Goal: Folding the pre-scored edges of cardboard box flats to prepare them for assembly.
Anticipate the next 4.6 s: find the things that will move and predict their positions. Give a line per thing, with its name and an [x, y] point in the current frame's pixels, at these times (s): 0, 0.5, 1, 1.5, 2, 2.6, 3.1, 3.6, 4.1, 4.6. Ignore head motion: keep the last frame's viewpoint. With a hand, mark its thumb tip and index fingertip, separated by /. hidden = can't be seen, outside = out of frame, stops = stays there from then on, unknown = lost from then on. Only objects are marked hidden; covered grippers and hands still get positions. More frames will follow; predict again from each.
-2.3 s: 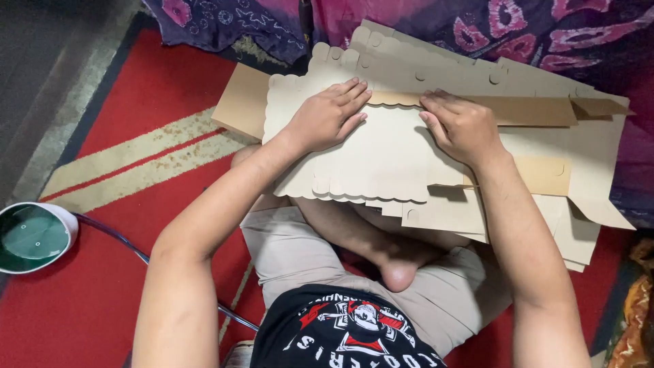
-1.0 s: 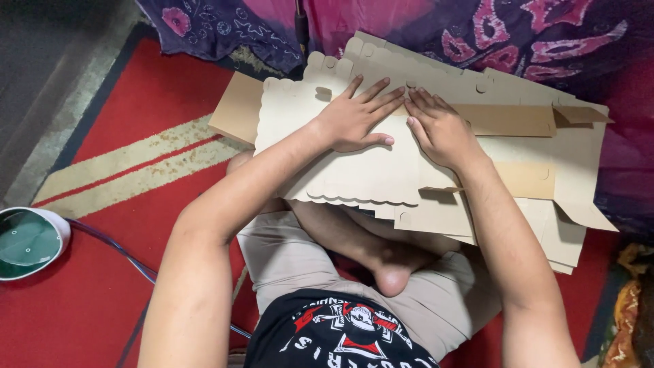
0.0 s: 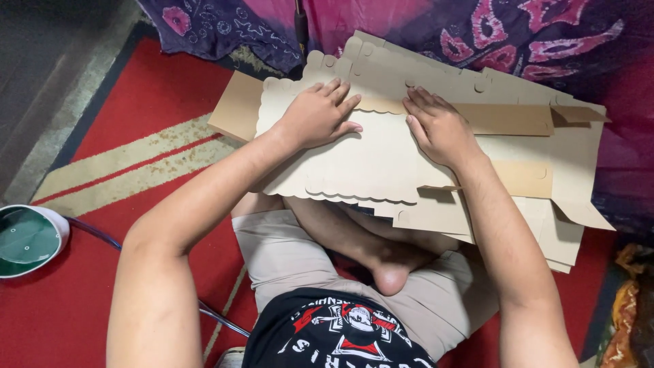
left hand: [362, 126]/[360, 96] [362, 134]/[358, 98] [383, 141]/[384, 102] [396, 139]/[398, 103] [383, 106]/[378, 98] [398, 121]/[393, 103] [401, 128]/[396, 101] [386, 121]/[379, 101] [372, 125]/[370, 97] [375, 132]/[368, 100]
right hand: [406, 115]/[402, 101] [405, 119]/[401, 101] [405, 120]/[400, 102] [407, 116]/[403, 100] [415, 111]/[410, 97] [409, 114]/[408, 104] [401, 120]/[399, 100] [403, 116]/[401, 99] [403, 117]/[400, 100] [395, 126]/[396, 102]

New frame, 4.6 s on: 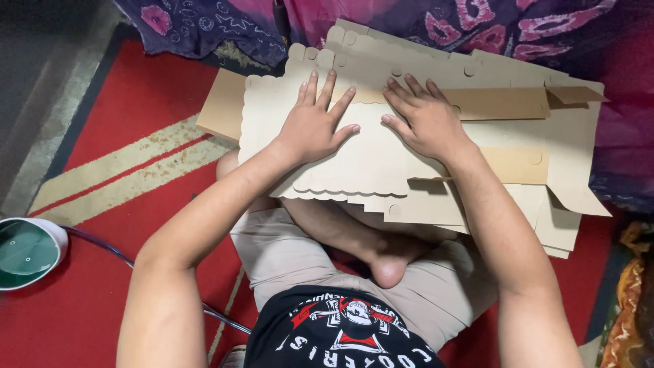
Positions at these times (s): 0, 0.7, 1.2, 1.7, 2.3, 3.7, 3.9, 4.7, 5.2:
left hand: [361, 125]/[353, 91] [339, 109]/[337, 85] [331, 81]/[329, 81] [348, 107]/[344, 92] [373, 128]/[358, 91] [356, 125]/[343, 93] [352, 125]/[337, 93] [361, 129]/[350, 92] [382, 137]/[368, 93]
right hand: [382, 118]/[382, 92] [400, 102]/[395, 90] [404, 95]/[402, 88] [394, 105]/[390, 94] [382, 121]/[374, 92] [378, 123]/[372, 97] [379, 122]/[372, 96] [380, 123]/[374, 96] [383, 121]/[378, 96]

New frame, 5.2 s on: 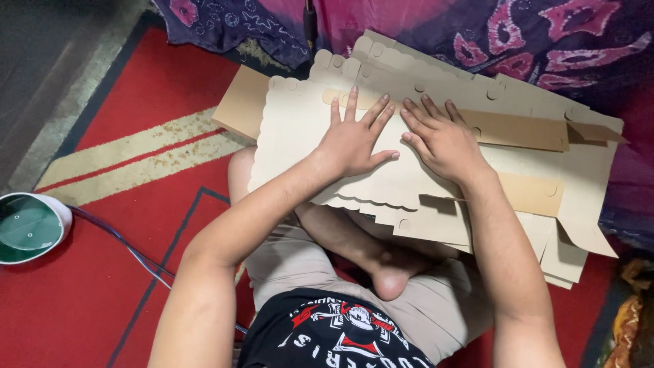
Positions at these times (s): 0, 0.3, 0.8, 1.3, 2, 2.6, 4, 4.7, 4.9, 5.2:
left hand: [401, 152]/[391, 107] [399, 152]/[390, 108] [393, 193]/[386, 119] [374, 206]/[391, 127] [376, 194]/[395, 133] [380, 177]/[394, 134] [388, 186]/[396, 133] [375, 194]/[394, 134] [360, 196]/[391, 133] [339, 192]/[389, 131]
right hand: [403, 136]/[400, 111] [412, 133]/[411, 111] [416, 136]/[413, 116] [415, 135]/[413, 116] [414, 135]/[413, 116] [416, 135]/[413, 116] [393, 196]/[395, 123] [403, 204]/[405, 114] [407, 205]/[406, 113] [408, 204]/[407, 113]

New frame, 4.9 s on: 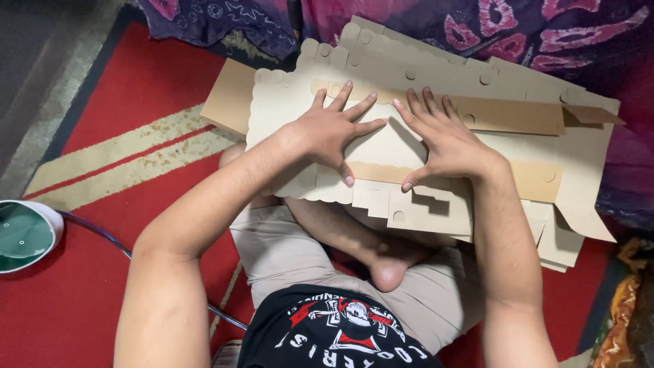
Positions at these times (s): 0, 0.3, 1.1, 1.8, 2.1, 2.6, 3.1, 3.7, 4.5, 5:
cardboard box flat with brown scalloped flaps: [452, 143] [452, 142] [452, 142] [452, 141] [450, 127] [450, 126] [446, 124] [448, 125] [451, 127] [451, 132]
left hand: [354, 189]/[383, 123] [332, 186]/[380, 120] [362, 113]/[362, 77] [366, 86]/[368, 84] [377, 61]/[376, 61] [380, 98]/[378, 71] [359, 148]/[378, 83] [371, 157]/[386, 86] stops
right hand: [402, 196]/[397, 102] [402, 195]/[398, 101] [399, 151]/[401, 99] [427, 106]/[425, 95] [439, 99]/[439, 84] [397, 166]/[394, 132] [392, 156]/[394, 150] [379, 162]/[396, 140] [377, 164]/[398, 141] [401, 172]/[408, 135]

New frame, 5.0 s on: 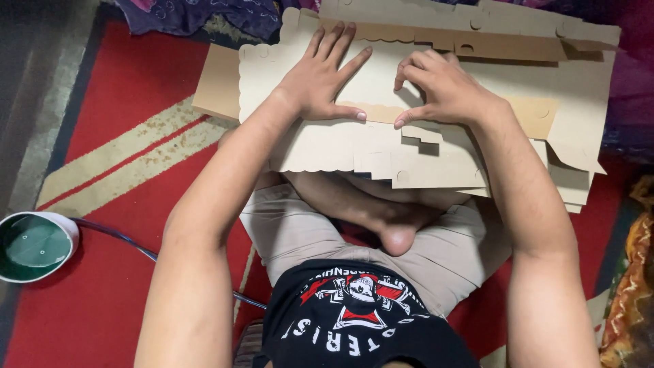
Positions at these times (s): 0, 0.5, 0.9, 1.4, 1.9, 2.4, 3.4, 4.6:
cardboard box flat with brown scalloped flaps: [445, 81] [449, 81] [449, 83] [449, 81] [448, 80] [447, 81] [447, 82] [490, 95]
left hand: [365, 120]/[371, 48] [368, 113]/[372, 48] [367, 115]/[372, 48] [367, 115]/[371, 48] [370, 104]/[363, 40] [355, 60]/[317, 2] [350, 62]/[326, 18] [322, 173]/[367, 80]
right hand: [398, 130]/[401, 92] [399, 130]/[385, 66] [394, 132]/[380, 44] [394, 133]/[372, 43] [395, 134]/[371, 40] [395, 132]/[364, 41] [397, 132]/[364, 43] [440, 146]/[389, 62]

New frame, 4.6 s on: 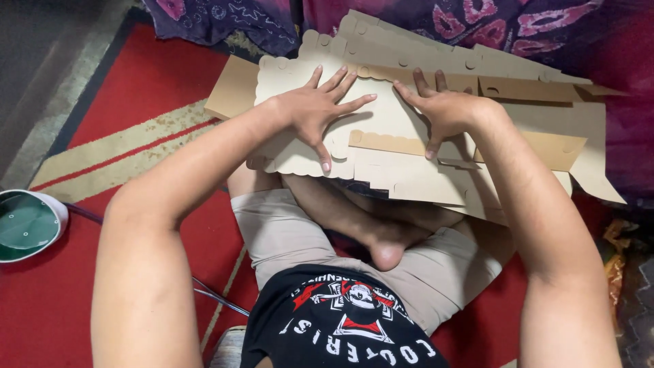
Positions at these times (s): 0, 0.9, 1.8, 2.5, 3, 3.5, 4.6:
cardboard box flat with brown scalloped flaps: [482, 119] [482, 117] [480, 115] [478, 114] [474, 109] stops
left hand: [326, 174]/[375, 96] [349, 140]/[360, 77] [346, 146]/[360, 75] [346, 145]/[360, 75] [347, 146]/[361, 75] [349, 144]/[350, 67] [344, 155]/[352, 67]
right hand: [436, 161]/[395, 83] [437, 158]/[392, 83] [422, 159]/[405, 75] [399, 155]/[385, 77] [369, 149]/[360, 68] stops

